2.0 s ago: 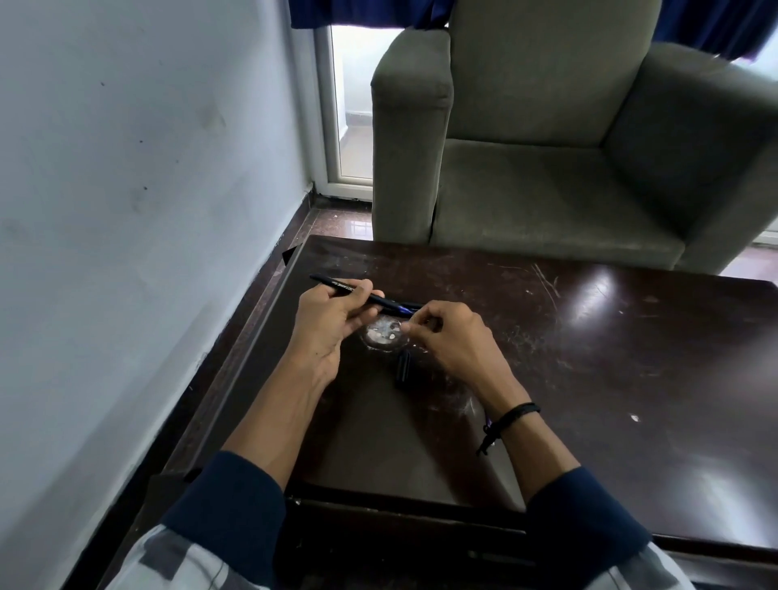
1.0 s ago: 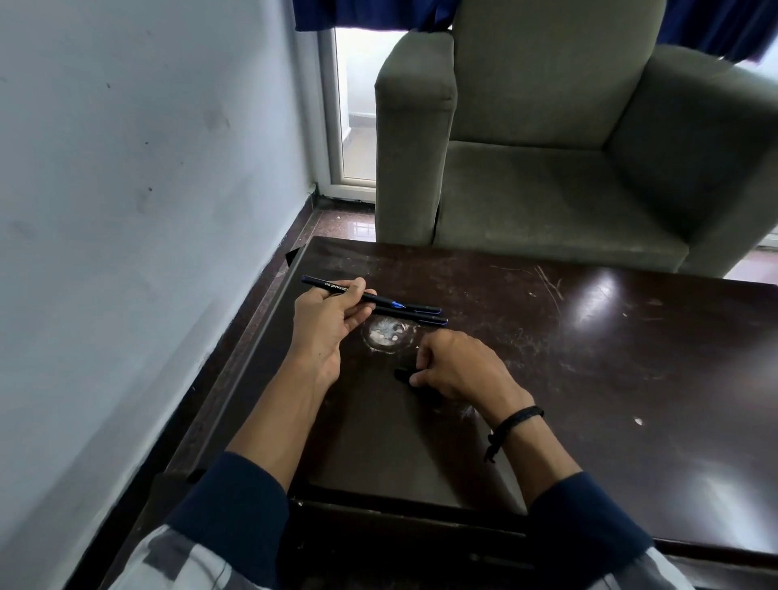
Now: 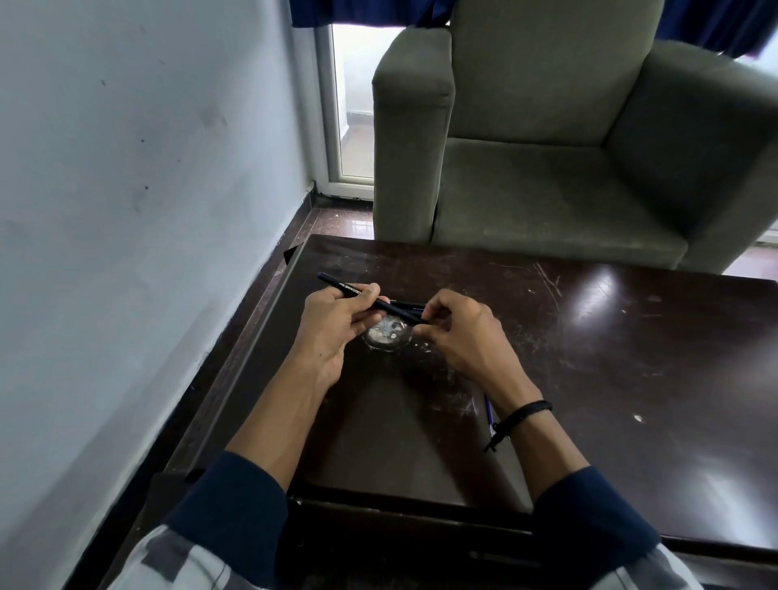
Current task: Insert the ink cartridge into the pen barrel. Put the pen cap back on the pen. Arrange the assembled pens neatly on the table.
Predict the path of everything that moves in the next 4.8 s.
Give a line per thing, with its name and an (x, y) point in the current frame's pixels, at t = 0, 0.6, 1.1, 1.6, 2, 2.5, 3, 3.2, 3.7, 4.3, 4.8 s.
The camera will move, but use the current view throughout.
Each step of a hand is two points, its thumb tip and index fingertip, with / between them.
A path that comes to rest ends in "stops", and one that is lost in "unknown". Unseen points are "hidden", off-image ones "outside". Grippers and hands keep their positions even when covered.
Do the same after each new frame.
black pen: (371, 299) (380, 306) (381, 298) (387, 308) (407, 312) (400, 315) (399, 318) (398, 318) (392, 319) stops
black pen cap: (419, 321) (419, 320) (419, 313) (431, 319) (446, 316) (430, 321) (428, 322) stops
pair of blue ink cartridges: (490, 411) (490, 411) (490, 411) (490, 411) (490, 411) hidden hidden hidden (492, 396) (440, 389) (310, 384)
left hand: (376, 291)/(377, 292) (391, 302)/(392, 305) (391, 294)/(393, 297) (391, 298)/(393, 306) (340, 289)/(338, 287) (334, 295)/(333, 286) (338, 291)/(337, 282) (338, 291)/(337, 283) (327, 291)/(327, 283) (308, 280)/(307, 272) (277, 274)/(278, 267)
right hand: (415, 327)/(426, 321) (416, 322)/(421, 318) (414, 316)/(418, 314) (419, 323)/(416, 310) (443, 320)/(441, 306) (434, 322)/(430, 308) (437, 323)/(433, 313) (442, 311)/(441, 304) (476, 382)/(493, 378) (439, 392)/(440, 392) (305, 380)/(312, 378)

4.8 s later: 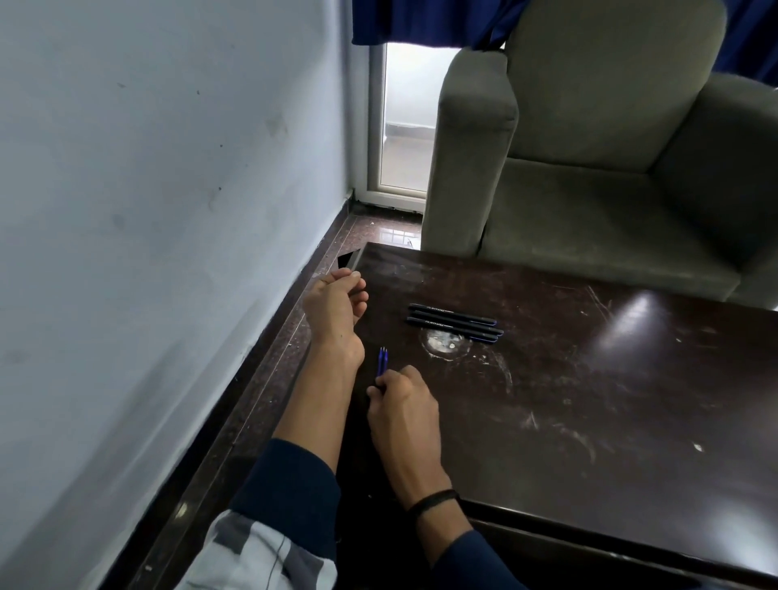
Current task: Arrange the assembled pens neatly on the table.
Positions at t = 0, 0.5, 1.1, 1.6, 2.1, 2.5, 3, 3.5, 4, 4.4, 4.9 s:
black pen: (452, 330) (452, 330) (452, 330) (446, 325) (460, 368) (519, 405) (517, 405) (527, 422) (526, 424) (527, 421) (532, 424)
black pen: (457, 322) (457, 322) (457, 322) (447, 317) (456, 363) (471, 375) (492, 391) (514, 408) (514, 417) (515, 417) (521, 421)
black pen: (452, 314) (452, 314) (452, 314) (445, 310) (450, 357) (496, 397) (496, 403) (500, 410) (501, 410) (506, 412) (509, 417)
left hand: (355, 279)/(354, 273) (340, 277)/(339, 271) (361, 279)/(359, 271) (368, 280)/(364, 272) (435, 325)/(434, 315) (494, 378)/(484, 358) (517, 394)/(502, 353) (523, 401)/(506, 356) (529, 409)/(510, 361) (530, 409)/(512, 363) (534, 411)/(516, 367)
right hand: (376, 380)/(379, 379) (368, 369)/(374, 365) (454, 352)/(454, 353) (458, 317)/(454, 302) (477, 348)/(455, 340) (514, 371)/(491, 359) (510, 342)/(493, 334) (503, 350)/(497, 341) (535, 366)/(516, 344) (534, 364)/(519, 345) (534, 364)/(518, 350)

